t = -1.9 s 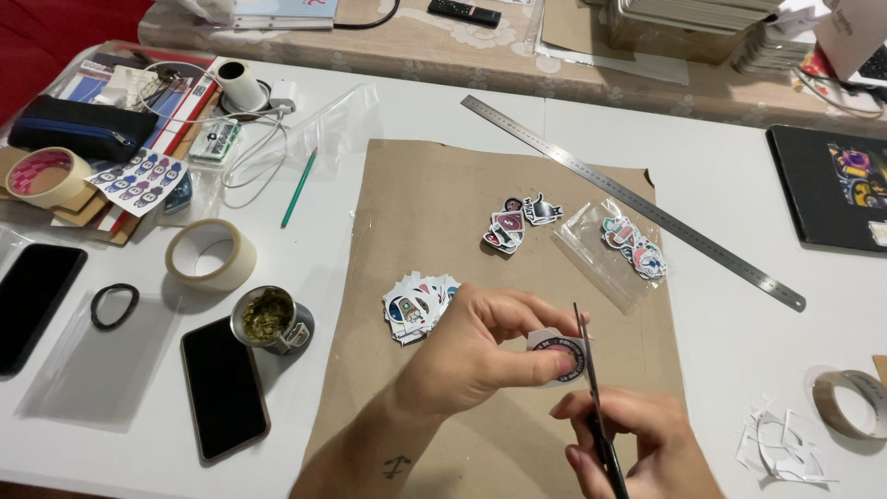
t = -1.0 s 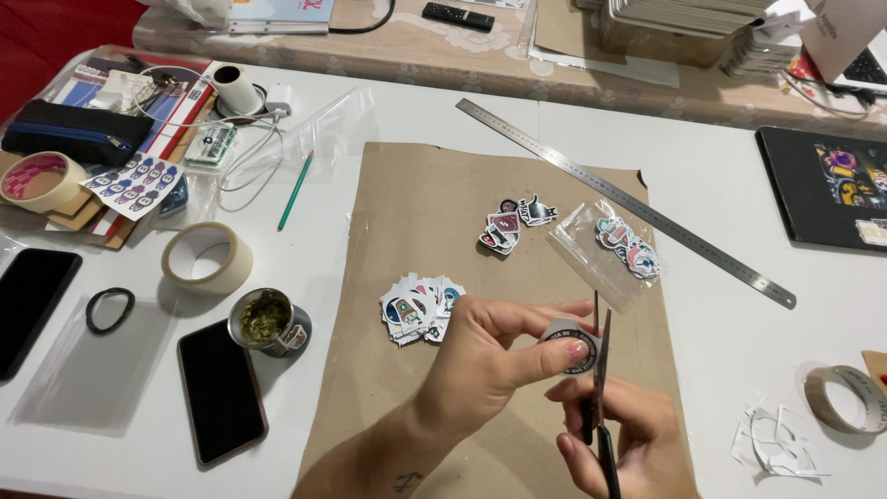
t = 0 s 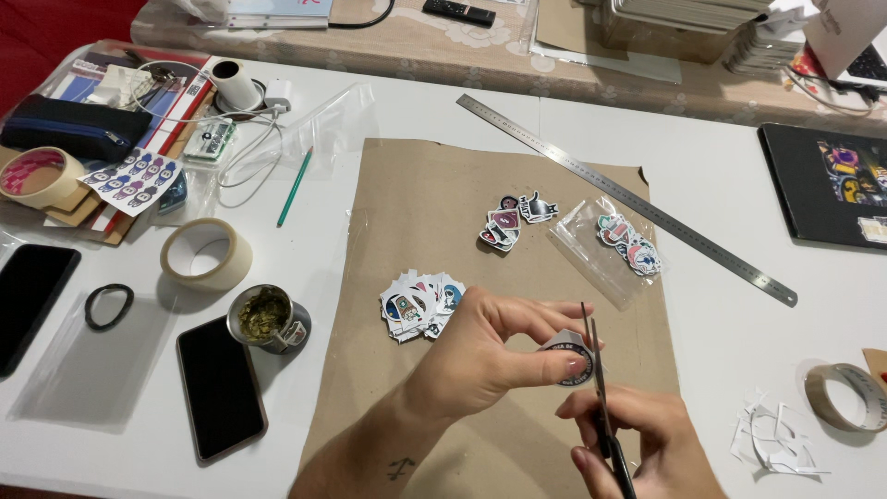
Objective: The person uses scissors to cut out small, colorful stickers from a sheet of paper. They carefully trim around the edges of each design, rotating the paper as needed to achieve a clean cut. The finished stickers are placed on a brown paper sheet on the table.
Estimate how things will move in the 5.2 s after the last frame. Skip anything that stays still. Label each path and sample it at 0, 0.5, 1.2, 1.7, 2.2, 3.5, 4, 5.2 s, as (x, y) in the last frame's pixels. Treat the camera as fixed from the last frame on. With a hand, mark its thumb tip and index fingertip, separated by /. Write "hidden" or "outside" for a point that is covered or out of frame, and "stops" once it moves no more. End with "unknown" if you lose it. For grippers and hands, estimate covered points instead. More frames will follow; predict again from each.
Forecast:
round pink sticker with black lettered rim: (567, 362) (589, 351) (582, 349) (579, 347) (580, 347) (587, 348) (586, 351) (599, 359)
left hand: (581, 365)/(584, 356) (598, 358)/(594, 338) (595, 353)/(596, 356) (594, 347)/(587, 358) (595, 350)/(593, 345) (601, 348)/(600, 368) (600, 355)/(596, 362) (616, 365)/(612, 380)
right hand: (570, 446)/(568, 427) (569, 432)/(573, 409) (556, 426)/(563, 405) (558, 432)/(563, 409) (565, 430)/(565, 407) (566, 427)/(574, 409) (567, 432)/(570, 412) (574, 437)/(579, 418)

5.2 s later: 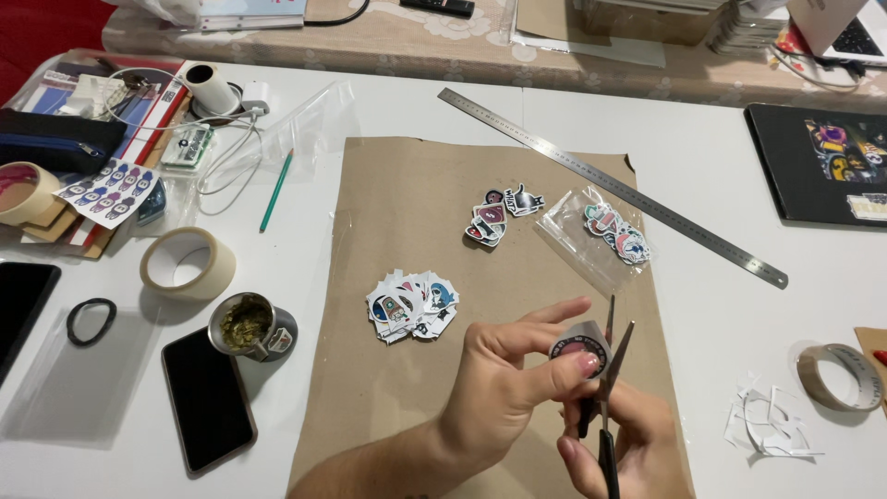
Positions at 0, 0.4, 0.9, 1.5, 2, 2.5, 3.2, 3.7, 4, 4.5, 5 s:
black-handled scissors: (603, 398) (603, 402) (610, 406) (602, 405) (604, 415) (603, 408) (607, 418) (602, 413) (604, 417) (608, 422) (608, 424)
round pink sticker with black lettered rim: (579, 355) (572, 357) (582, 355) (575, 359) (572, 363) (580, 364) (579, 365) (578, 368) (575, 368) (575, 370) (577, 377)
left hand: (596, 361)/(592, 377) (588, 363)/(584, 366) (597, 364)/(596, 364) (593, 366)/(583, 388) (589, 374)/(584, 373) (602, 369)/(587, 401) (599, 374)/(596, 374) (595, 366)/(600, 370) (591, 368)/(595, 365) (591, 372)/(593, 365) (598, 380)/(596, 376)
right hand: (559, 434)/(566, 414) (562, 440)/(563, 416) (568, 437)/(569, 414) (557, 439)/(561, 417) (567, 448)/(565, 429) (556, 440)/(567, 437) (566, 448)/(566, 424) (555, 448)/(559, 420) (560, 449)/(563, 424) (573, 458)/(568, 434) (571, 463)/(569, 437)

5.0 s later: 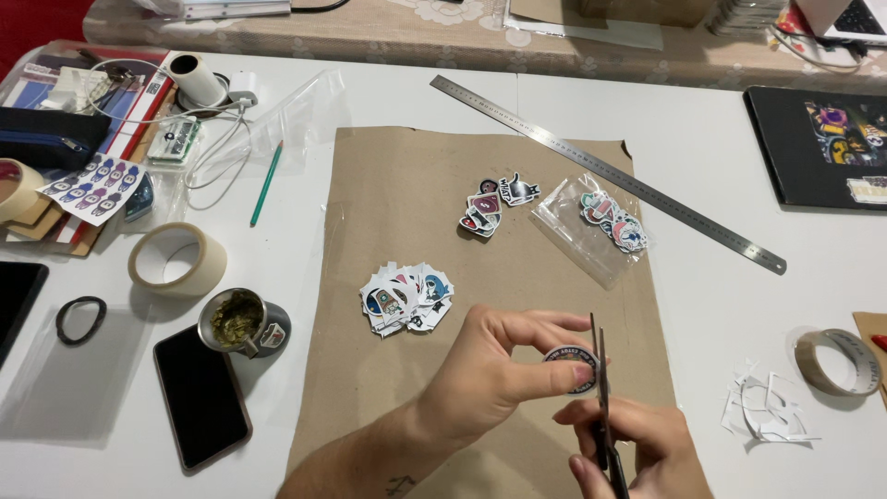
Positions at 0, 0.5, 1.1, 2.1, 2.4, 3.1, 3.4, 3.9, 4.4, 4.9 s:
black-handled scissors: (604, 414) (608, 413) (613, 417) (559, 421) (442, 439) (741, 365) (728, 379) (555, 378) (526, 337) (517, 337)
round pink sticker with black lettered rim: (571, 369) (569, 367) (568, 365) (477, 214) stops
coffee cup sticker with green logo: (387, 301) (387, 301) (387, 301) (387, 301) (387, 301) (387, 301) (374, 298) (455, 363) (479, 353) (477, 349)
left hand: (592, 372)/(590, 368) (591, 369)/(590, 366) (589, 373)/(593, 368) (466, 260)/(442, 222) (377, 368)/(367, 343) (382, 324)/(378, 301) (392, 306)/(375, 293) (463, 367)/(456, 356) (273, 377)/(175, 365) (275, 336)/(240, 307)
right hand: (567, 455)/(565, 428) (581, 453)/(573, 432) (600, 460)/(581, 438) (543, 453)/(525, 431) (432, 474)/(406, 416) (719, 345)/(725, 331) (683, 367)/(706, 353) (519, 408)/(532, 383) (489, 360)/(505, 348) (483, 354)/(497, 348)

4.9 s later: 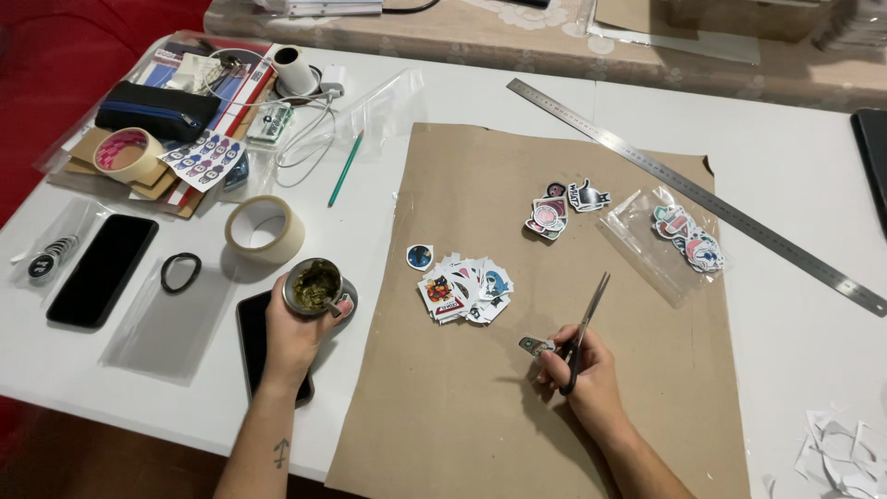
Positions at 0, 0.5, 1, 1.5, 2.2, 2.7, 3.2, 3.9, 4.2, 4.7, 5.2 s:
black-handled scissors: (578, 340) (574, 336) (575, 337) (576, 336) (577, 338) (576, 335) (578, 332) (620, 340) (622, 336) (616, 327) (593, 346)
coffee cup sticker with green logo: (535, 347) (542, 355) (537, 351) (538, 350) (539, 351) (537, 350) (537, 347) (568, 330) (566, 324) (558, 322) (569, 310)
metal mate cup with straw: (317, 290) (485, 373) (615, 483) (621, 493) (562, 469) (111, 392) (17, 354) (89, 357) stops
left hand: (346, 307)/(318, 276) (521, 439)/(483, 320) (621, 486)/(653, 473) outside/(665, 495) (547, 459)/(591, 439) (153, 371)/(62, 399) (35, 327)/outside (576, 340)/(563, 333) (567, 319)/(558, 315) (579, 331)/(570, 311) (575, 315)/(569, 320)
right hand: (541, 353)/(555, 349) (545, 361)/(553, 352) (548, 362)/(554, 349) (549, 361)/(554, 349) (549, 362)/(555, 347) (546, 358)/(554, 348) (546, 357)/(553, 344) (576, 344)/(596, 336) (575, 341)/(594, 332) (571, 333)/(591, 323) (558, 378)/(559, 361)

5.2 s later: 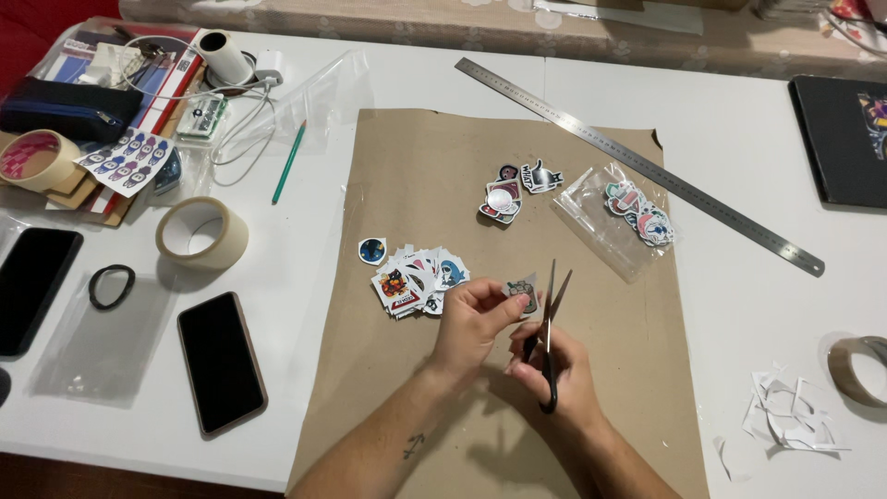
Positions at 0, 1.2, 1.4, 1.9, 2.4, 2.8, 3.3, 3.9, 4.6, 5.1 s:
black-handled scissors: (546, 330) (561, 346) (561, 346) (559, 347) (562, 348) (566, 351) (569, 349) (563, 351) stops
coffee cup sticker with green logo: (521, 295) (555, 306) (554, 305) (554, 304) (557, 313) (558, 321) (558, 314) (552, 308) (548, 320) (545, 313)
left hand: (527, 300)/(521, 305) (561, 309)/(560, 312) (562, 308)/(559, 311) (560, 308)/(557, 311) (564, 317)/(559, 318) (565, 325)/(555, 327) (563, 318)/(552, 323) (556, 309)/(546, 313) (552, 324)/(543, 323) (549, 317)/(545, 314)
right hand: (512, 365)/(516, 347) (523, 377)/(535, 369) (522, 377)/(536, 372) (521, 376)/(532, 369) (527, 378)/(537, 371) (531, 381)/(541, 372) (533, 382)/(548, 380) (530, 384)/(542, 381) stops

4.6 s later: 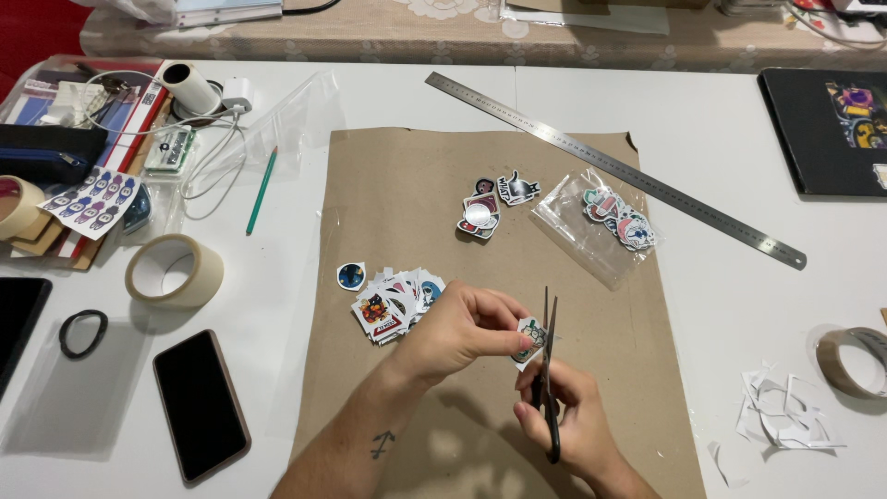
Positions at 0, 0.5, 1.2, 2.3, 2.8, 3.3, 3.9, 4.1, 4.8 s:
coffee cup sticker with green logo: (528, 340) (524, 333) (522, 331) (520, 338) (523, 338) (517, 327) (517, 310) (521, 313) (526, 317)
left hand: (532, 343)/(523, 344) (529, 336)/(524, 334) (529, 329)/(519, 331) (528, 338)/(519, 339) (530, 339)/(521, 338) (525, 326)/(512, 330) (536, 327)/(522, 308) (539, 322)/(521, 302) (544, 320)/(523, 315)

